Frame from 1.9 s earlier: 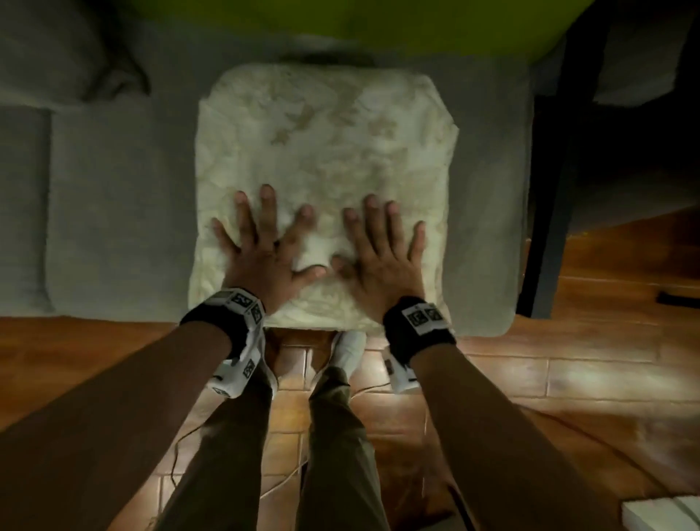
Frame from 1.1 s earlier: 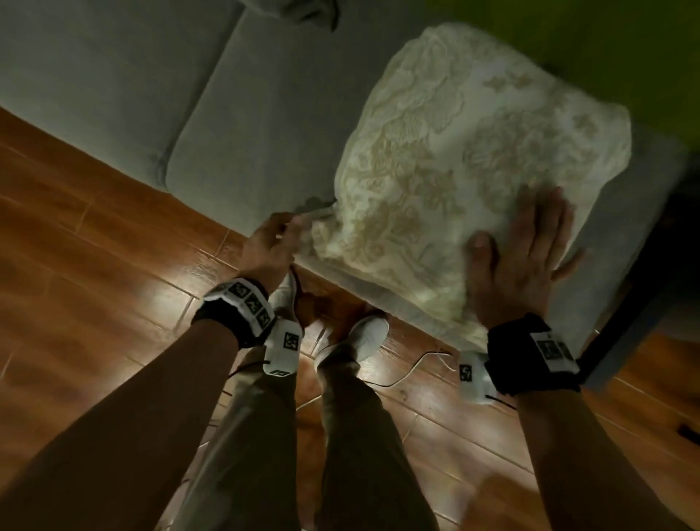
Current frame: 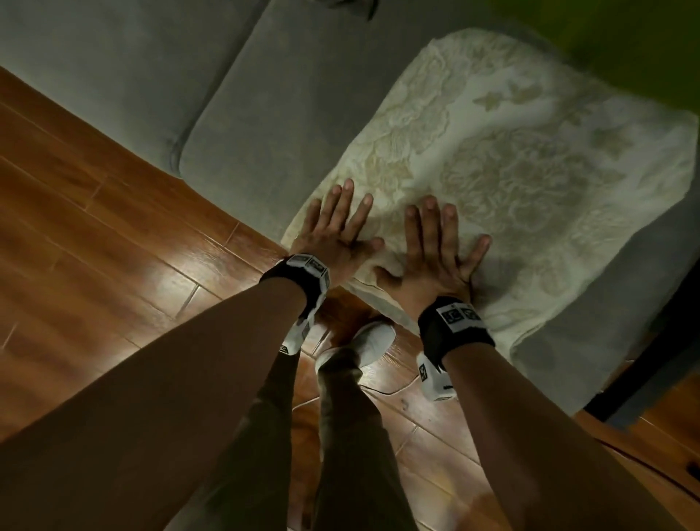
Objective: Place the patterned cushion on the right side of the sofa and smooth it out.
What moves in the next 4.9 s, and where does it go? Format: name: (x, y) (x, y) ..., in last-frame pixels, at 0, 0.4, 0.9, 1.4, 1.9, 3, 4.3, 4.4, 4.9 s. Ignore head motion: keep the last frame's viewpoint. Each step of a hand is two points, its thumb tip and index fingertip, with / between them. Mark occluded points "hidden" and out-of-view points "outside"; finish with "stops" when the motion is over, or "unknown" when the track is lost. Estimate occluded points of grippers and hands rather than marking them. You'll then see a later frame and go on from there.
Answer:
cream floral patterned cushion: (498, 186) (507, 197) (498, 188) (508, 185) (488, 203) (478, 205) (491, 201) (492, 198) (478, 210)
left hand: (379, 239)/(367, 196) (317, 244)/(304, 199) (335, 282)/(356, 237) (483, 260)/(504, 199) (407, 268)/(424, 227) (323, 198)/(306, 210) (466, 7)/outside (459, 23)/(473, 22) (465, 58)/(445, 70)
right hand: (372, 268)/(415, 206) (371, 283)/(407, 217) (444, 334)/(425, 279) (514, 280)/(571, 243) (481, 330)/(537, 302) (548, 370)/(549, 380) outside outside (667, 189)/(640, 188)

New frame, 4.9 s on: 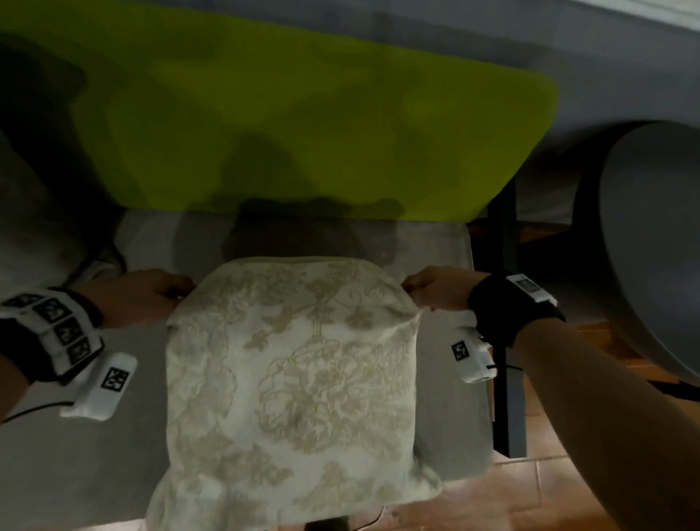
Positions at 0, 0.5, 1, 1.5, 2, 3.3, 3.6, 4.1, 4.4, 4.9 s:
cream floral patterned cushion: (293, 389) (294, 382) (308, 389) (305, 389) (299, 368) (292, 363) (296, 360) (298, 360) (299, 359) (300, 367)
left hand: (195, 312)/(199, 305) (155, 271)/(159, 278) (143, 251)/(153, 260) (138, 240)/(146, 259) (272, 352)/(280, 294) (273, 318)/(277, 275) (275, 307)/(278, 267) (280, 323)/(277, 275) (269, 305)/(265, 264) (245, 393)/(246, 334)
right hand: (402, 300)/(390, 300) (434, 275)/(429, 262) (446, 253)/(442, 259) (442, 261)/(445, 259) (345, 334)/(331, 285) (344, 311)/(338, 267) (366, 284)/(374, 256) (357, 344)/(347, 298) (384, 308)/(384, 270) (359, 362)/(345, 316)

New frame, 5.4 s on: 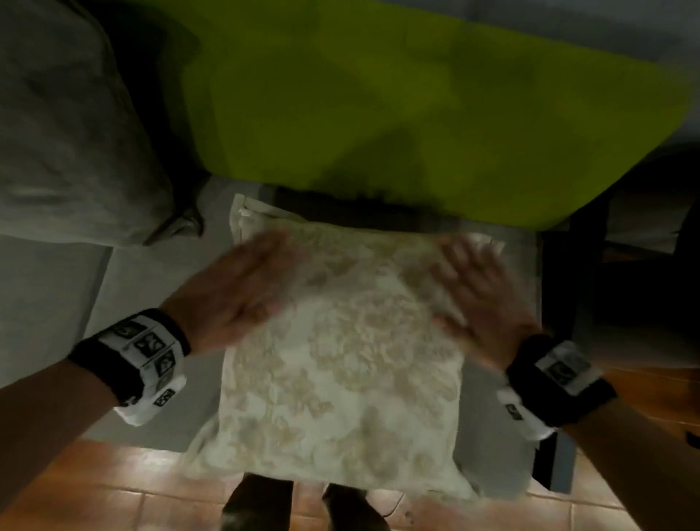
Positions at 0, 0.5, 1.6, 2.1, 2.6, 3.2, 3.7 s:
cream floral patterned cushion: (345, 353) (344, 344) (341, 349) (348, 352) (469, 259) (501, 212) (494, 210)
left hand: (281, 302)/(293, 249) (273, 241)/(275, 237) (244, 266)/(254, 271) (258, 285)/(273, 296) (366, 275)/(316, 215) (396, 233)/(366, 167) (400, 229)/(365, 173)
right hand: (432, 309)/(425, 255) (437, 272)/(441, 261) (467, 307)/(464, 319) (464, 342)/(449, 345) (582, 329)/(578, 282) (552, 273)/(610, 222) (534, 253)/(599, 201)

